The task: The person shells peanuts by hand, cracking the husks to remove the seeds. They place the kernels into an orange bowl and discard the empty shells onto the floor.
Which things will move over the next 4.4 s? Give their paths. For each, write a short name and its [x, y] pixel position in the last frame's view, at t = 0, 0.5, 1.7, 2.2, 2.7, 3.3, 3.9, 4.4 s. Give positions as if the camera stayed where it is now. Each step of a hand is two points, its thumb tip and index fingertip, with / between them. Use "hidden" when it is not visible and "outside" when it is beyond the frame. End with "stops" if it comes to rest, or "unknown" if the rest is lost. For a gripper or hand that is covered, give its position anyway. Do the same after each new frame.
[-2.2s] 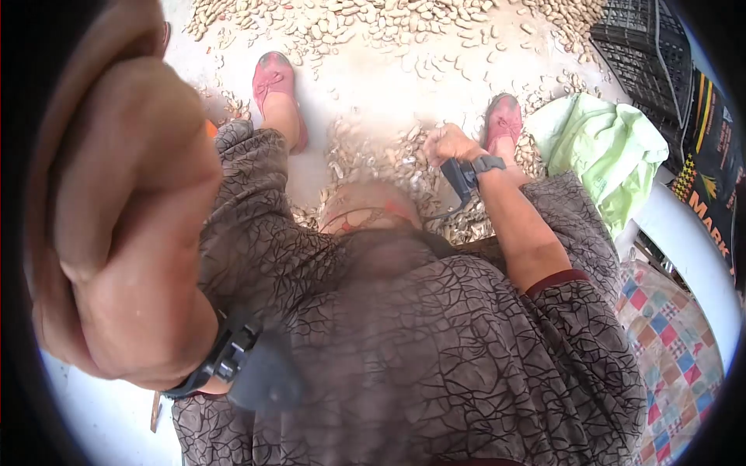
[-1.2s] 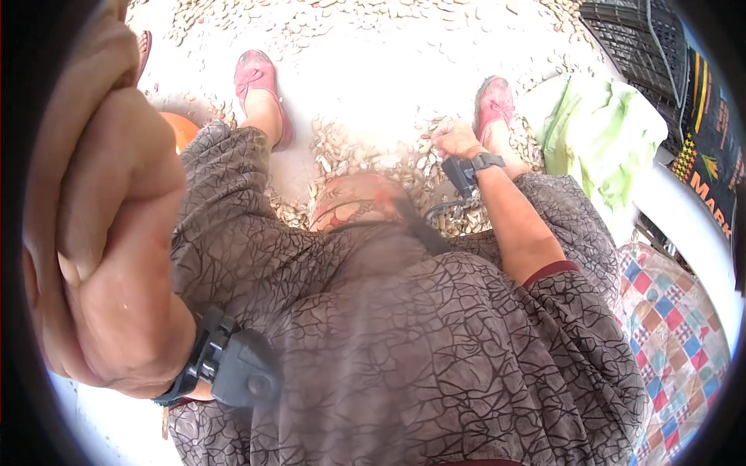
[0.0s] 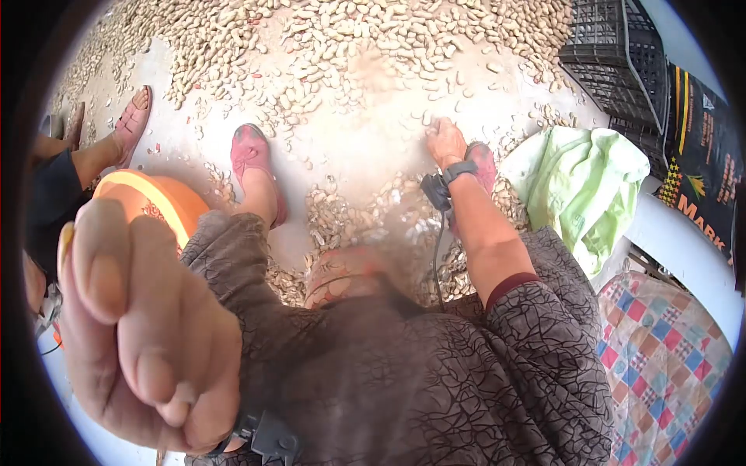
peanut pod: [431, 129] [406, 104] [601, 373] [565, 444] [629, 444] [620, 451] [602, 433] [535, 419]
left hand: [80, 237]/[93, 295] [93, 306]/[145, 249] [514, 391]/[582, 348] outside/[552, 391] outside/[577, 428] [563, 452]/[551, 443] outside/[554, 428] [523, 455]/[492, 431]
right hand: [430, 129]/[435, 128] [426, 100]/[409, 86] [653, 392]/[619, 364] outside/[590, 427] outside/[602, 457] outside [551, 464]/[571, 462] [515, 395]/[525, 417]

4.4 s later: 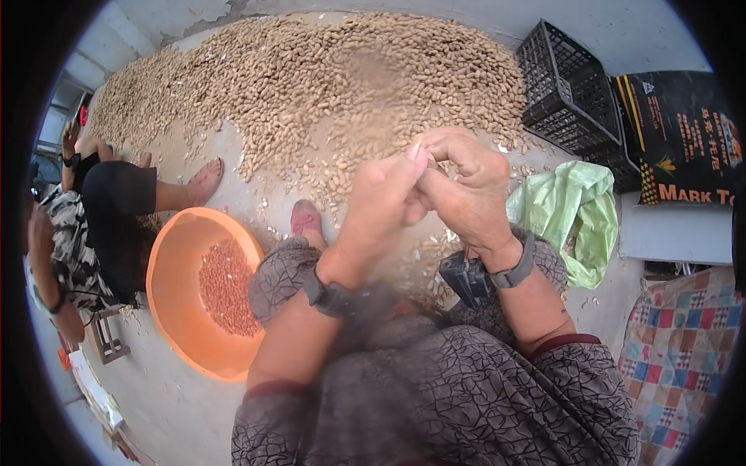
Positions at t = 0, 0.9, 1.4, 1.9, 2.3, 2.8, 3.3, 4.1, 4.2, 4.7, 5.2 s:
peanut pod: [427, 158] [435, 160] [430, 166] [430, 152] [426, 162] [439, 148] [438, 146] [438, 144] stops
left hand: [416, 149]/[430, 187] [425, 153]/[444, 183] [418, 159]/[431, 193] [418, 150]/[427, 187] [416, 156]/[427, 191] [409, 139]/[430, 150] [428, 155]/[434, 167] [432, 144]/[448, 164] [425, 147]/[440, 169] [420, 143]/[420, 165] [415, 130]/[428, 155]
right hand: [423, 162]/[423, 158] [441, 171]/[449, 175] [436, 175]/[436, 180] [432, 171]/[428, 171] [429, 172]/[425, 177] [450, 148]/[436, 151] [446, 144]/[440, 161] [447, 145]/[449, 160] [444, 147]/[446, 158] [439, 149]/[437, 155] [444, 150]/[443, 157]

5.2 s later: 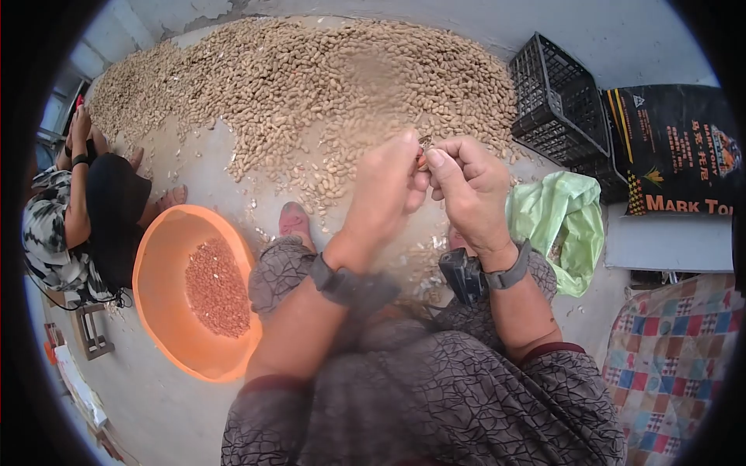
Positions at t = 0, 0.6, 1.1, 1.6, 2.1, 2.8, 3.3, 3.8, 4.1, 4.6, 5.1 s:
peanut pod: [425, 147] [431, 153] [431, 159] [454, 221] hidden hidden hidden hidden hidden hidden hidden
peanut pod: hidden hidden hidden hidden hidden [422, 196] [408, 156] [373, 127] [392, 133] [430, 146] [432, 144]
handful of red peanut kernels: hidden [412, 175] [414, 176] [382, 174] [351, 173] [344, 160] hidden hidden hidden hidden hidden
left hand: [407, 135]/[419, 159] [415, 149]/[419, 168] [422, 153]/[428, 172] [415, 156]/[424, 175] [354, 137]/[374, 155] [341, 131]/[355, 155] [348, 136]/[367, 142] [369, 135]/[389, 143] [384, 134]/[413, 137] [420, 145]/[435, 171] [416, 148]/[433, 171]
right hand: [435, 156]/[433, 162] [434, 167]/[438, 164] [438, 169]/[443, 168] [458, 200]/[467, 216] [426, 191]/[429, 198] [420, 195]/[426, 197] [410, 157]/[409, 159] [384, 128]/[385, 123] [403, 152]/[404, 135] [430, 151]/[429, 151] [423, 153]/[421, 150]

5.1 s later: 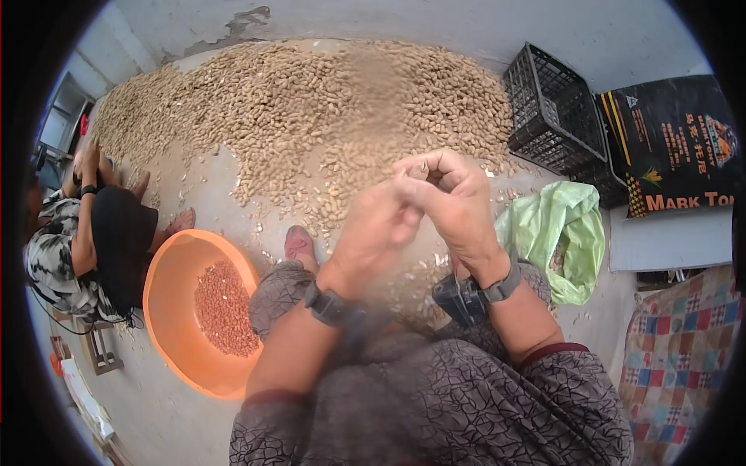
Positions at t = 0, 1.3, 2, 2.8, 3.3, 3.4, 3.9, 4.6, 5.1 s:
peanut pod: [417, 171] [419, 199] [410, 197] [410, 189] [403, 190] [402, 194] [417, 177] [415, 187] [420, 192]
handful of red peanut kernels: hidden hidden hidden hidden [383, 207] [386, 203] [393, 204] [402, 206] hidden
left hand: [403, 176]/[420, 196] [414, 199]/[412, 204] [403, 187]/[408, 196] [376, 182]/[393, 201] [378, 167]/[401, 191] [379, 166]/[401, 189] [408, 184]/[413, 178] [424, 206]/[424, 201] [427, 214]/[424, 214]
right hand: [408, 181]/[406, 177] [414, 216]/[423, 214] [419, 205]/[418, 209] [420, 199]/[414, 193] [419, 203]/[409, 192] [418, 202]/[409, 194] [427, 178]/[422, 178] [421, 181]/[428, 192] [422, 189]/[426, 200]

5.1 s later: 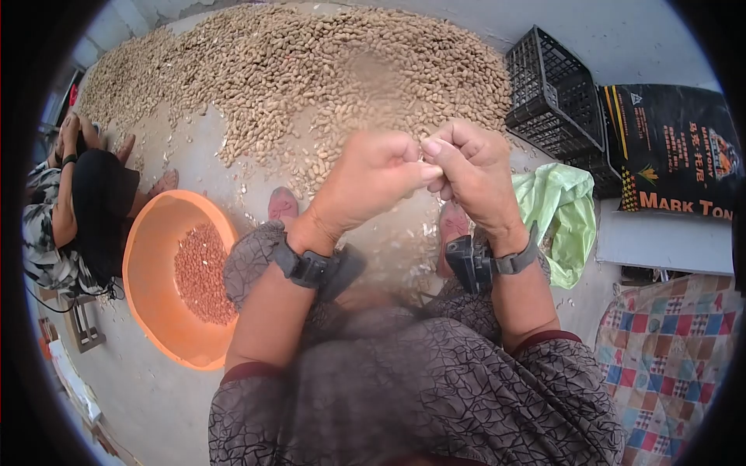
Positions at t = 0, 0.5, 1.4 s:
left hand: [430, 171]/[426, 172] [420, 143]/[431, 155] [407, 125]/[418, 142]
right hand: [427, 144]/[429, 157] [439, 132]/[441, 143] [429, 134]/[429, 140]

